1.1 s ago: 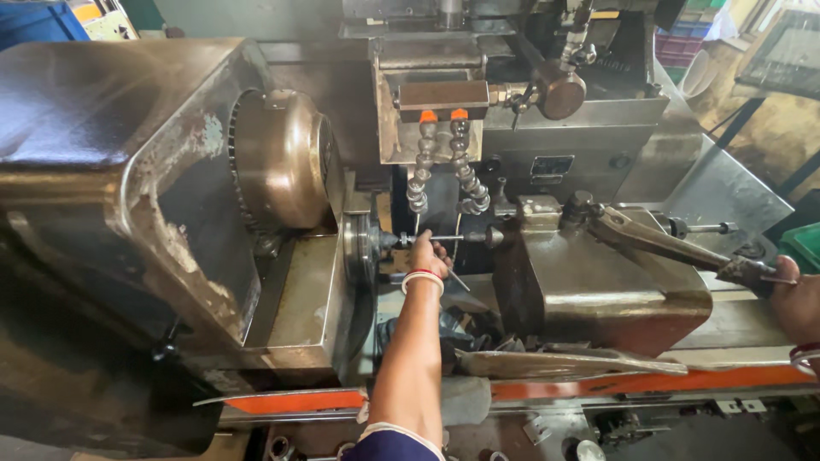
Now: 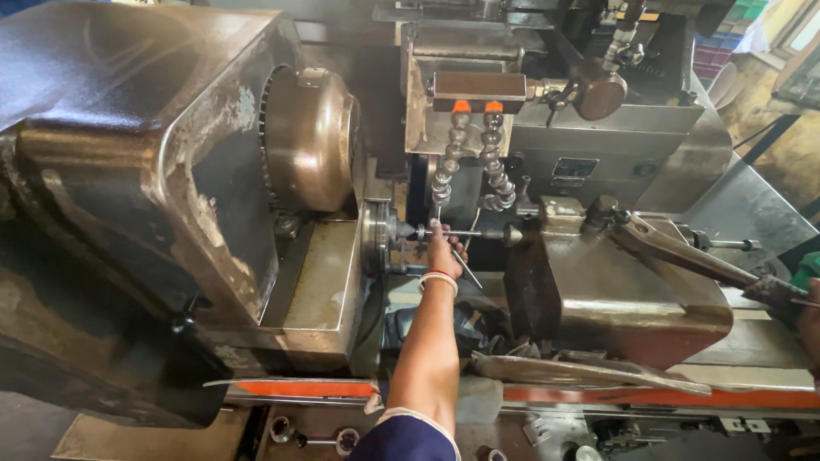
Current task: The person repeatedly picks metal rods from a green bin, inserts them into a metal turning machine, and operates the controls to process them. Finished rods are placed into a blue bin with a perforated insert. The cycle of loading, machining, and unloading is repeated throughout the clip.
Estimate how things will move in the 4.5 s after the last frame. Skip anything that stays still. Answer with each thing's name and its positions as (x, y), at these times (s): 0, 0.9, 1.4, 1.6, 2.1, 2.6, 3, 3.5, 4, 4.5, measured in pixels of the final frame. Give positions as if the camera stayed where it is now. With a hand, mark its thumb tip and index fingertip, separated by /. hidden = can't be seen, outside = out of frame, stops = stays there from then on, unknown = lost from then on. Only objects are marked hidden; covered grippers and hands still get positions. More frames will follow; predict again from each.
thin steel rod: (454, 233) (434, 241) (428, 253) (443, 247) (444, 242) (439, 245) (339, 284) outside outside outside
thin steel rod: (463, 265) (467, 267) (451, 254) (449, 238) (455, 231) (442, 226) (442, 226) (442, 226) hidden hidden
small control lever with black knob: (319, 442) (319, 442) (319, 442) (319, 442) (319, 442) (319, 442) (318, 442) (316, 443) outside outside
small metal drive clamp: (420, 232) (410, 244) (404, 250) (415, 249) (418, 250) (412, 253) (325, 289) outside outside hidden
left hand: (432, 221)/(446, 230) (451, 237)/(453, 241) (438, 239)/(438, 239) (430, 237)/(432, 235) (430, 234)/(433, 232) (459, 233)/(438, 223) (361, 290)/(360, 291) outside outside outside

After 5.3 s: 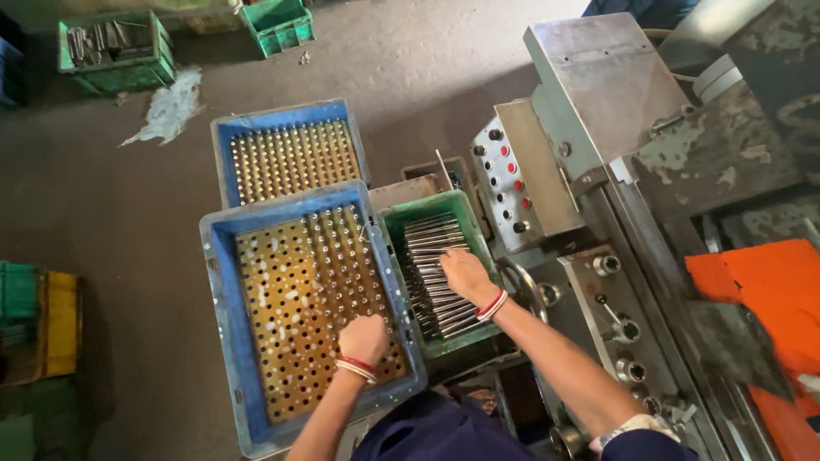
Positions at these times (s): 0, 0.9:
thin steel rod: (438, 257) (421, 278)
left hand: (382, 328)/(376, 332) (398, 248)/(398, 270)
right hand: (449, 268)/(447, 265) (448, 304)/(454, 305)

